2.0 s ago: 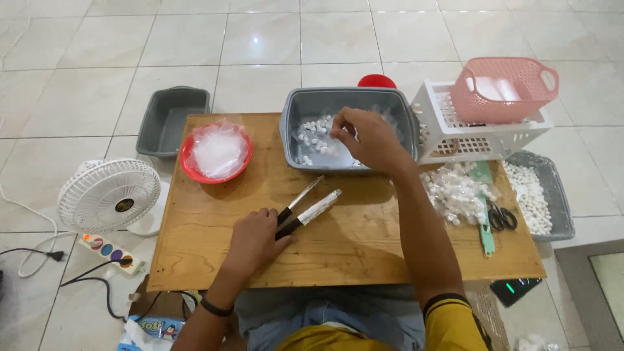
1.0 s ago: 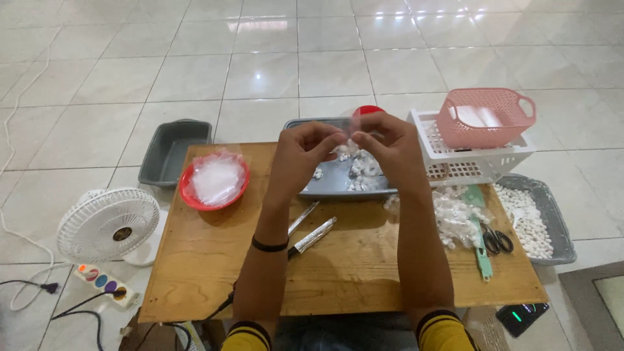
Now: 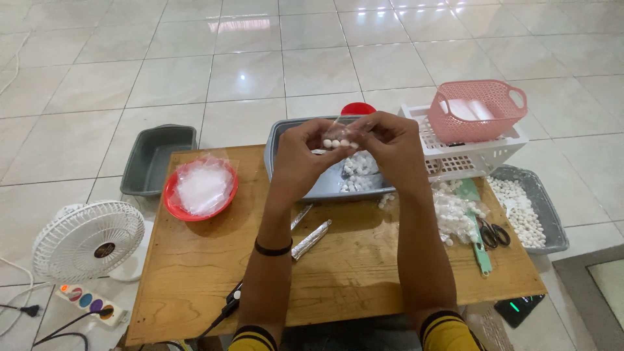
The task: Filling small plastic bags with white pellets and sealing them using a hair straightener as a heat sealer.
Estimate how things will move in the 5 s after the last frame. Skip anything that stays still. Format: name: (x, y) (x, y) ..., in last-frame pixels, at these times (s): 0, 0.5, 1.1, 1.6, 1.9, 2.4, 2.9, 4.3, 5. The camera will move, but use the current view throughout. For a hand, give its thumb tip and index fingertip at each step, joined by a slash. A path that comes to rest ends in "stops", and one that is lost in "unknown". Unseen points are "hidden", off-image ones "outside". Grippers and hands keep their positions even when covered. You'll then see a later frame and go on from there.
small clear bag of white pellets: (339, 137) (351, 139) (347, 134) (345, 134) (340, 133) (337, 134) (336, 138) (339, 149) (328, 131)
left hand: (354, 147)/(346, 127) (348, 143)/(348, 140) (335, 123)/(332, 118) (332, 136)/(332, 119) (329, 136)/(330, 125) (326, 128)/(324, 116) (323, 131)/(323, 115) (334, 143)/(332, 129) (324, 124)/(323, 121)
right hand: (351, 131)/(349, 129) (364, 120)/(358, 121) (361, 124)/(376, 109) (358, 126)/(357, 116) (356, 124)/(353, 115) (352, 130)/(363, 96) (352, 130)/(350, 120) (349, 140)/(361, 135) (320, 137)/(339, 105)

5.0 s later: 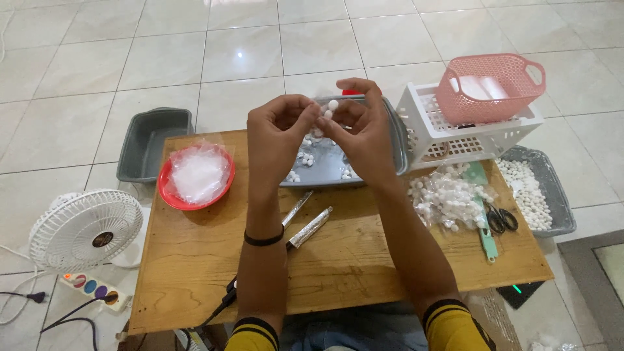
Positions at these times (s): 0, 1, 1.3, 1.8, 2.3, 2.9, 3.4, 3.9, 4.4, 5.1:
small clear bag of white pellets: (326, 115) (331, 125) (330, 126) (328, 127) (324, 131) (327, 139) (334, 143) (334, 150) (325, 141) (325, 139)
left hand: (321, 108)/(321, 105) (333, 119)/(327, 111) (333, 114)/(330, 109) (328, 116)/(326, 105) (316, 118)/(317, 110) (321, 127)/(325, 117) (327, 145)/(335, 139) (326, 148)/(331, 144) (322, 131)/(323, 122) (321, 130)/(320, 115)
right hand: (318, 122)/(338, 86) (327, 121)/(326, 121) (325, 125)/(323, 123) (325, 126)/(323, 126) (329, 130)/(324, 124) (334, 136)/(325, 129) (333, 139)/(327, 140) (322, 142)/(321, 146) (328, 137)/(319, 131) (318, 146)/(314, 143)

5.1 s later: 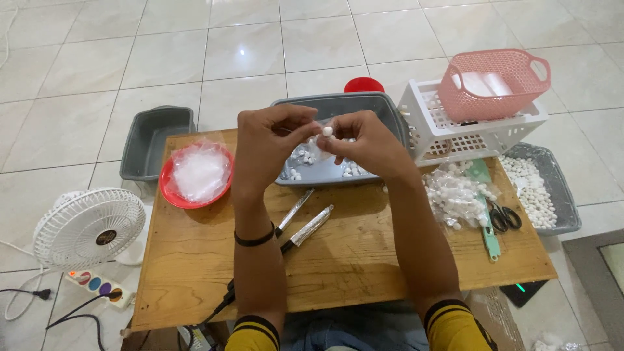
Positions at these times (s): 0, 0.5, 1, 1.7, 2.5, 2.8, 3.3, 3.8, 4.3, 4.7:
black hair straightener with foil-wrapped plates: (284, 243) (284, 243) (284, 243) (284, 243) (268, 262) (252, 270) (255, 231) stops
small clear bag of white pellets: (324, 137) (326, 125) (323, 130) (315, 133) (321, 132) (334, 129) (285, 168) (277, 176) stops
left hand: (319, 128)/(319, 113) (322, 135)/(318, 115) (319, 123)/(317, 115) (310, 146)/(304, 128) (281, 267)/(264, 256) (258, 269)/(262, 279) (247, 225)/(272, 227) (251, 226)/(273, 226) stops
right hand: (317, 144)/(314, 142) (320, 129)/(320, 132) (316, 135)/(314, 136) (309, 139)/(311, 139) (316, 135)/(318, 141) (331, 125)/(333, 136) (280, 171)/(279, 173) (274, 181)/(271, 179) stops

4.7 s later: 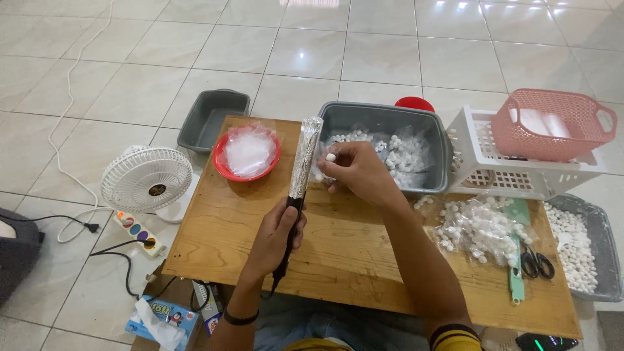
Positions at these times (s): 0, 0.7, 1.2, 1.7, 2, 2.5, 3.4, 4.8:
black hair straightener with foil-wrapped plates: (293, 207) (283, 203) (271, 200) (248, 192) (239, 193) (261, 196) (261, 219) (259, 221)
small clear bag of white pellets: (323, 165) (334, 159) (334, 163) (291, 184) (287, 183) (358, 194) hidden hidden
left hand: (292, 204)/(306, 210) (280, 199)/(298, 206) (293, 207)/(295, 204) (282, 193)/(279, 197) (272, 191)/(272, 198) (287, 203)/(284, 211) (278, 226)/(254, 231) (311, 211)/(288, 188)
right hand: (319, 170)/(317, 169) (324, 162)/(325, 161) (329, 160)/(330, 164) (287, 187)/(289, 188) (286, 188)/(288, 184) (361, 192)/(365, 185) (447, 181)/(451, 179) (369, 144)/(367, 142)

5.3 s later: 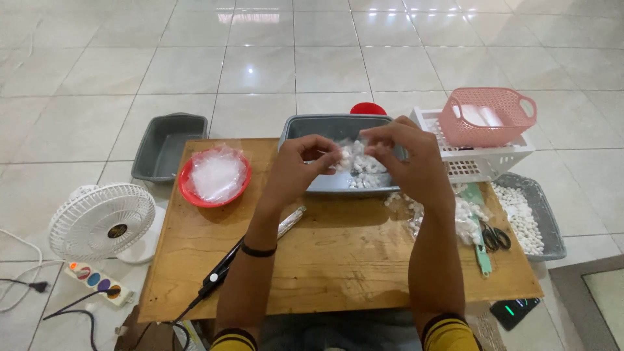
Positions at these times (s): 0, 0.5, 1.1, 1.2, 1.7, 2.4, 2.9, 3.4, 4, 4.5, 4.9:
small clear bag of white pellets: (351, 156) (354, 158) (344, 142) (342, 141) (340, 143) (348, 144) (347, 139) (339, 144) (336, 147) (335, 143) (336, 140)
left hand: (341, 158)/(342, 151) (342, 159)/(344, 156) (338, 144)/(338, 138) (336, 140)/(335, 137) (351, 162)/(341, 146) (352, 150)/(347, 146) (340, 135)/(342, 128) (333, 139)/(333, 131) (336, 134)/(336, 129) (332, 137)/(330, 130) (326, 129)/(326, 127)
right hand: (365, 148)/(361, 134) (373, 151)/(366, 142) (350, 153)/(355, 126) (351, 150)/(357, 114) (345, 155)/(355, 103) (355, 143)/(351, 143) (358, 139)/(359, 128) (353, 137)/(350, 131) (340, 147)/(338, 142) (345, 140)/(344, 133) (348, 132)/(347, 128)

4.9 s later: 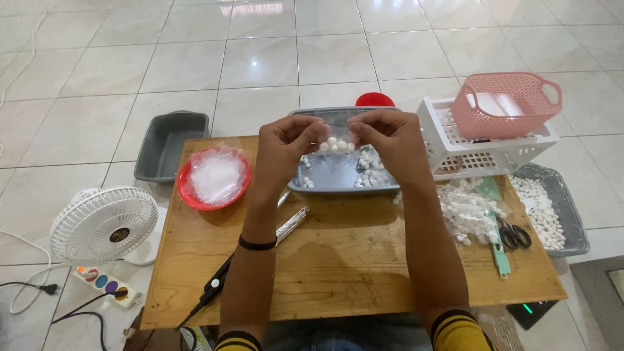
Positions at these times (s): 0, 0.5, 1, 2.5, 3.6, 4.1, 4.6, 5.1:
small clear bag of white pellets: (337, 137) (336, 137) (337, 144) (335, 146) (329, 158) (327, 156) (326, 155) (333, 143)
left hand: (326, 127)/(326, 124) (324, 129)/(314, 120) (321, 142)/(325, 133) (333, 145)/(334, 138) (328, 159)/(329, 149) (322, 151)/(325, 139) (318, 152)/(318, 139) (326, 146)/(326, 135)
right hand: (351, 128)/(349, 124) (349, 121)/(346, 118) (356, 132)/(348, 134) (343, 138)/(355, 128) (333, 154)/(328, 153) (325, 156)/(322, 152) (327, 157)/(326, 151) (333, 147)/(331, 141)

